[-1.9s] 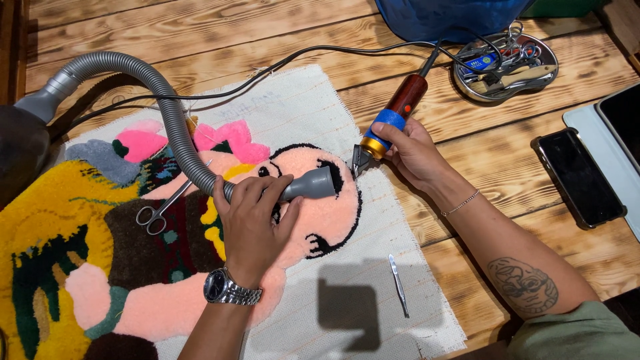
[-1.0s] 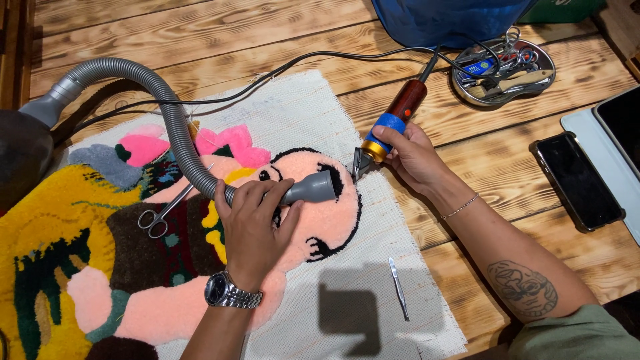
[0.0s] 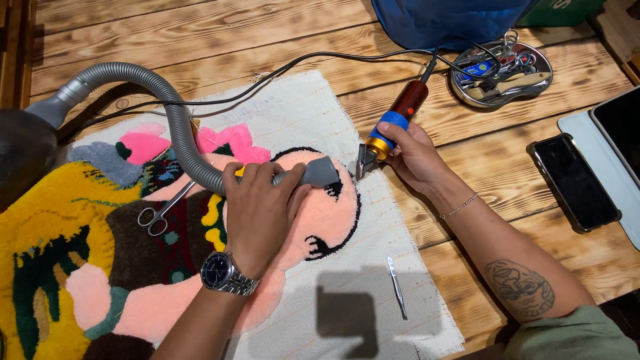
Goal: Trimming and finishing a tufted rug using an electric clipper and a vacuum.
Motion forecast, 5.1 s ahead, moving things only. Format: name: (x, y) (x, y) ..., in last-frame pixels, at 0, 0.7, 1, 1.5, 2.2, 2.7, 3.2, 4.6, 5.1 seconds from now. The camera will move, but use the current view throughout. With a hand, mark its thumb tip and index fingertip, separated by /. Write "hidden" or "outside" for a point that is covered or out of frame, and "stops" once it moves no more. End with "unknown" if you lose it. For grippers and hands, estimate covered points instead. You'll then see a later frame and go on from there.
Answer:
red electric clipper with blue tape: (395, 120) (398, 124) (397, 123) (386, 113) (380, 118) (380, 115) (380, 116) (376, 115) (377, 120)
left hand: (308, 188)/(301, 168) (302, 200)/(296, 179) (298, 210)/(294, 188) (299, 213)/(295, 191) stops
right hand: (381, 124)/(383, 128) (387, 130)/(388, 131) (382, 130)/(388, 129) (367, 120)/(374, 117) (362, 130)/(371, 120) (359, 126)/(369, 117) (360, 127)/(370, 119) (355, 124)/(365, 119) (357, 130)/(365, 124)

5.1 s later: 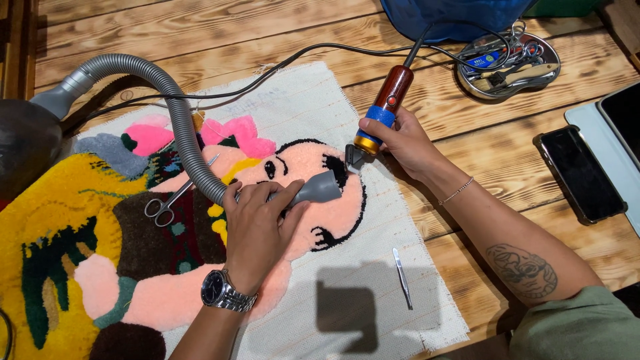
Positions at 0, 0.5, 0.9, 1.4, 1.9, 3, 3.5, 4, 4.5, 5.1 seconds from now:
red electric clipper with blue tape: (383, 112) (386, 111) (390, 110) (394, 110) (394, 114) (393, 110) (398, 110) (394, 114) (395, 117) (393, 121)
right hand: (363, 122)/(371, 116) (366, 118)/(374, 113) (372, 114)/(375, 115) (379, 109)/(380, 115) (388, 105)/(385, 118) (378, 122)/(386, 106) (385, 123)/(391, 107) (380, 130)/(386, 113) (380, 131)/(386, 117) (378, 135)/(385, 121)

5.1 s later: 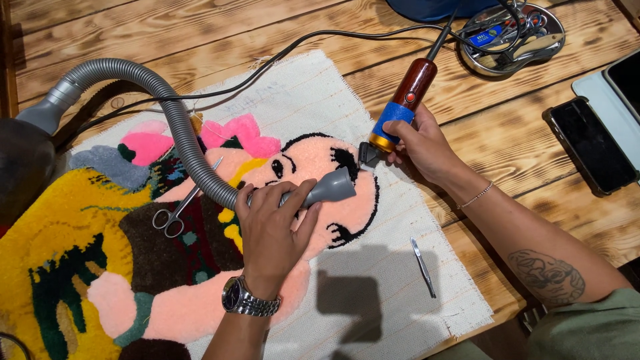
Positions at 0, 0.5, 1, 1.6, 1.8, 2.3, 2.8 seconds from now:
red electric clipper with blue tape: (401, 110) (402, 111) (409, 108) (403, 122) (407, 119) (408, 121) (406, 127)
right hand: (387, 125)/(393, 110) (387, 127)/(394, 111) (395, 122)/(400, 111) (390, 136)/(393, 122) (394, 133)/(398, 121) (397, 133)/(399, 126) (398, 141)/(399, 127)

